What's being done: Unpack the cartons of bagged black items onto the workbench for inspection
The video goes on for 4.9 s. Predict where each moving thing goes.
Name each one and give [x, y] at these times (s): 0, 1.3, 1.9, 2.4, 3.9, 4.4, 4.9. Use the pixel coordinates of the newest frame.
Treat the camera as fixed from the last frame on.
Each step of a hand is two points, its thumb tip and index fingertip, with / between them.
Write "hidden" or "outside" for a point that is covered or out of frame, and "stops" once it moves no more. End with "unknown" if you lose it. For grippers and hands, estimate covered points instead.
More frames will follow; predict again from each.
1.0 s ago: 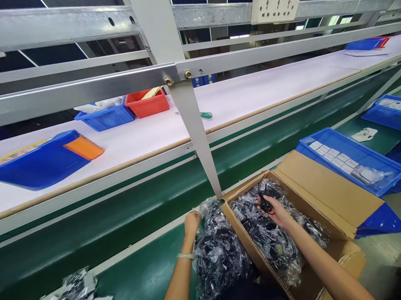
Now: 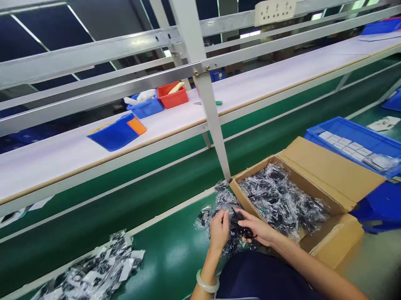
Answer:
black adapter with coiled cable: [241, 227] [236, 228] [239, 219] [238, 213] hidden hidden hidden
bagged black adapter: hidden hidden hidden hidden [275, 169] [235, 221] [213, 216]
bagged black adapter: hidden hidden hidden hidden hidden [323, 211] [310, 214]
left hand: [227, 211]/[226, 223] [235, 214]/[230, 226] [236, 215]/[233, 227] [229, 212]/[223, 223] [235, 211]/[233, 211] unknown
right hand: [238, 222]/[234, 209] [242, 242]/[237, 231] [240, 217]/[241, 219] [245, 213]/[251, 220] [276, 178]/[277, 177] [238, 245]/[236, 239] [308, 224]/[310, 198]

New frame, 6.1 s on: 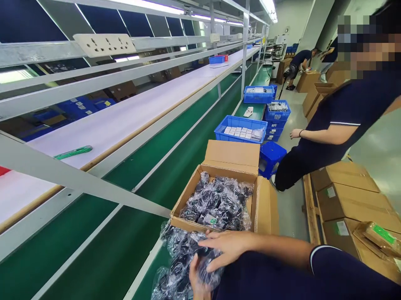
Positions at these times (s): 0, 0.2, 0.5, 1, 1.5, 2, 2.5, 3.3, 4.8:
bagged black adapter: [209, 270] [199, 289] [197, 292] hidden hidden hidden hidden hidden hidden
bagged black adapter: hidden hidden hidden hidden hidden [210, 204] [209, 204] [169, 247] hidden
right hand: [210, 272]/[199, 242] [211, 238]/[207, 229] [221, 215]/[219, 212] [223, 228]/[215, 202] [233, 208]/[228, 195] [234, 204]/[229, 196] [239, 199]/[236, 193] [241, 197]/[240, 194] [224, 226]/[219, 208]

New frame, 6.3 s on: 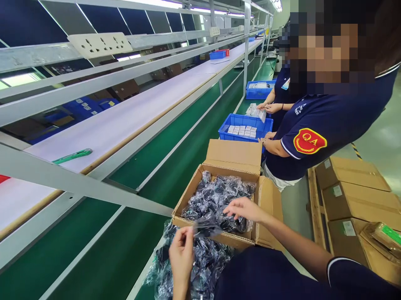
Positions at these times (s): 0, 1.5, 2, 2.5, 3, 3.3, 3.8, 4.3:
bagged black adapter: hidden [223, 207] [207, 221] [188, 250] hidden hidden hidden hidden
bagged black adapter: hidden hidden hidden [231, 202] [202, 234] hidden hidden hidden
bagged black adapter: hidden hidden hidden hidden hidden [235, 187] [211, 223] [183, 254]
left hand: [192, 231]/[191, 232] [191, 253]/[186, 245] unknown
right hand: [228, 210]/[226, 212] [223, 213]/[224, 213] [208, 220]/[205, 217] [236, 208]/[229, 199] [218, 234]/[207, 220] [235, 187]/[235, 176] [211, 228]/[210, 229] [245, 212]/[237, 201]

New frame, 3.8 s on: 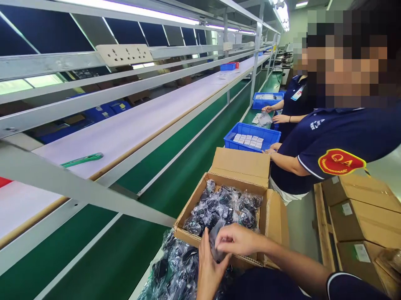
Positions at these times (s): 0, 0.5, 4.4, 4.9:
bagged black adapter: [217, 240] [185, 273] hidden hidden
left hand: [223, 250]/[206, 230] [193, 268]/[181, 257] unknown
right hand: [219, 247]/[217, 248] [252, 228]/[243, 215] unknown

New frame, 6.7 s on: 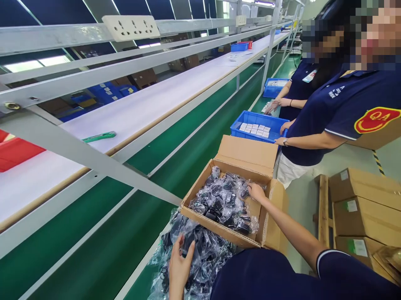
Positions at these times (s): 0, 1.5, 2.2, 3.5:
black adapter with cable: hidden [210, 211] [229, 219] [237, 243]
left hand: [193, 240]/[183, 233] [197, 238]/[194, 232] [217, 226]/[212, 214] [236, 245]/[238, 237]
right hand: [249, 187]/[246, 187] [212, 218]/[212, 211] [226, 209]/[226, 213] [239, 231]/[233, 228]

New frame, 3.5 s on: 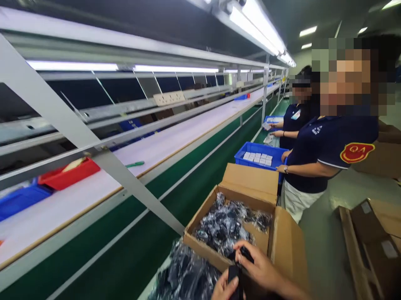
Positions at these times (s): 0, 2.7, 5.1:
left hand: [237, 270]/[241, 266] [202, 225]/[198, 224] unknown

